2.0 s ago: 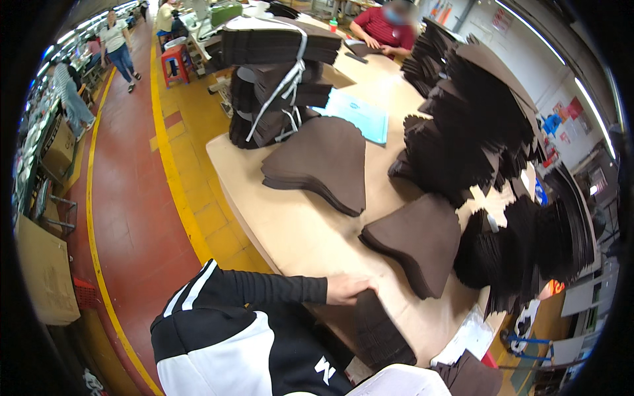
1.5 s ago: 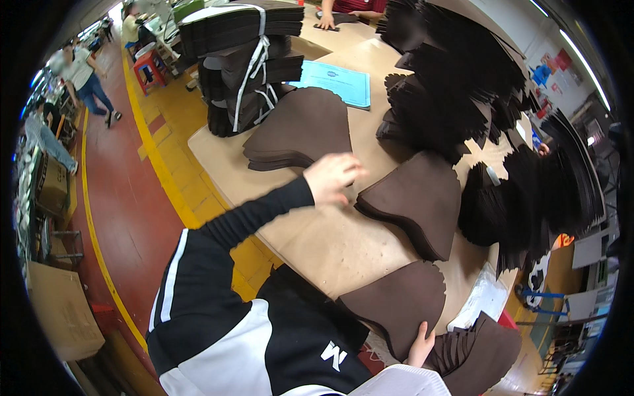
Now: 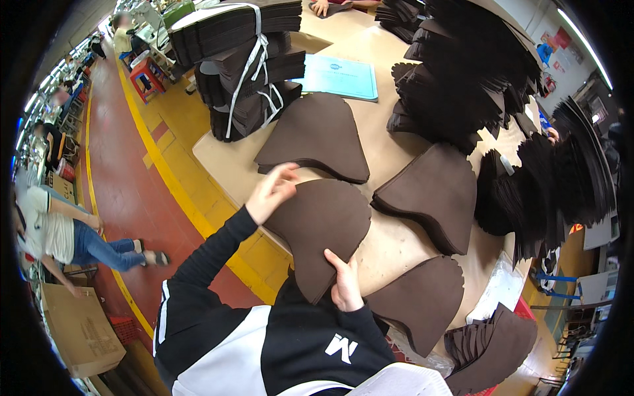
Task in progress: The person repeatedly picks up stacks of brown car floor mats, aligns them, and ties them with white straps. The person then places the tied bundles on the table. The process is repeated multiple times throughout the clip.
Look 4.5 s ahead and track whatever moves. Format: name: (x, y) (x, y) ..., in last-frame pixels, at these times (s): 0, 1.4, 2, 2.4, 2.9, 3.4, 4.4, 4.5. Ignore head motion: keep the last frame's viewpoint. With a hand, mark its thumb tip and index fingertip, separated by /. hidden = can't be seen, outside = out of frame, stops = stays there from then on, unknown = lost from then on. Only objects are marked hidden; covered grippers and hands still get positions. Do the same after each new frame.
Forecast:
thick stack of brown bell-shaped mats: (319, 228) (337, 235) (317, 239) (316, 238) (314, 239) (314, 239) (340, 220) (339, 219)
left hand: (293, 203)/(296, 176) (301, 204)/(305, 189) (339, 181)/(364, 163) (338, 175)/(363, 164) (342, 174)/(362, 160) (320, 121)/(335, 120) (286, 229)/(294, 182) (288, 232)/(296, 181)
right hand: (326, 252)/(334, 237) (353, 264)/(367, 245) (344, 249)/(353, 236) (343, 249)/(352, 238) (342, 250)/(352, 240) (367, 242)/(353, 236) (355, 274)/(380, 243) (355, 270)/(381, 238)

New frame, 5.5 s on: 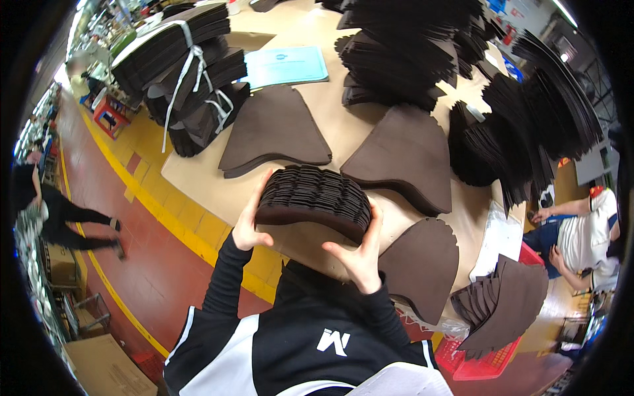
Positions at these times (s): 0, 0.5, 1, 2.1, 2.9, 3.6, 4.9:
thick stack of brown bell-shaped mats: (313, 203) (298, 221) (304, 212) (338, 210) (346, 209) (364, 217) (368, 220)
left hand: (278, 246)/(264, 173) (261, 203)/(267, 197) (241, 209)/(254, 181) (259, 261)/(319, 263) (328, 277)/(334, 233) (340, 283)/(328, 226) (339, 284)/(323, 225)
right hand: (325, 242)/(368, 197) (323, 238)/(339, 211) (327, 243)/(351, 216) (361, 227)/(371, 200) (385, 219)/(403, 201) (389, 237)/(413, 230) (381, 234)/(406, 224)

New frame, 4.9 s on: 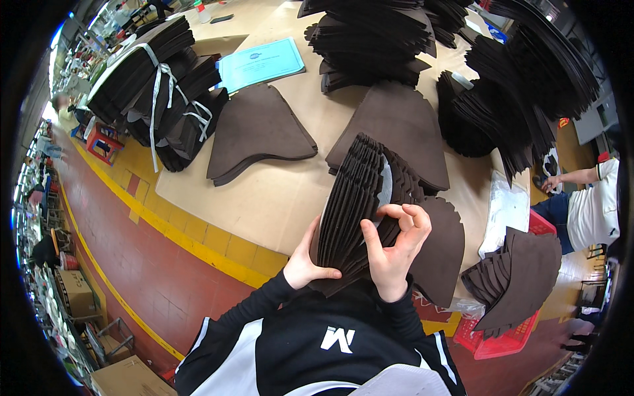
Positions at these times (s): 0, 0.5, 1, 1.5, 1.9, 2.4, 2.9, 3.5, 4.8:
right hand: (374, 221)/(399, 208) (370, 221)/(378, 215) (364, 219)/(375, 214) (366, 221)/(375, 214) (359, 224)/(377, 215) (365, 224)/(379, 214) (368, 222)/(375, 209) (360, 222)/(370, 209) (391, 236)/(395, 225)

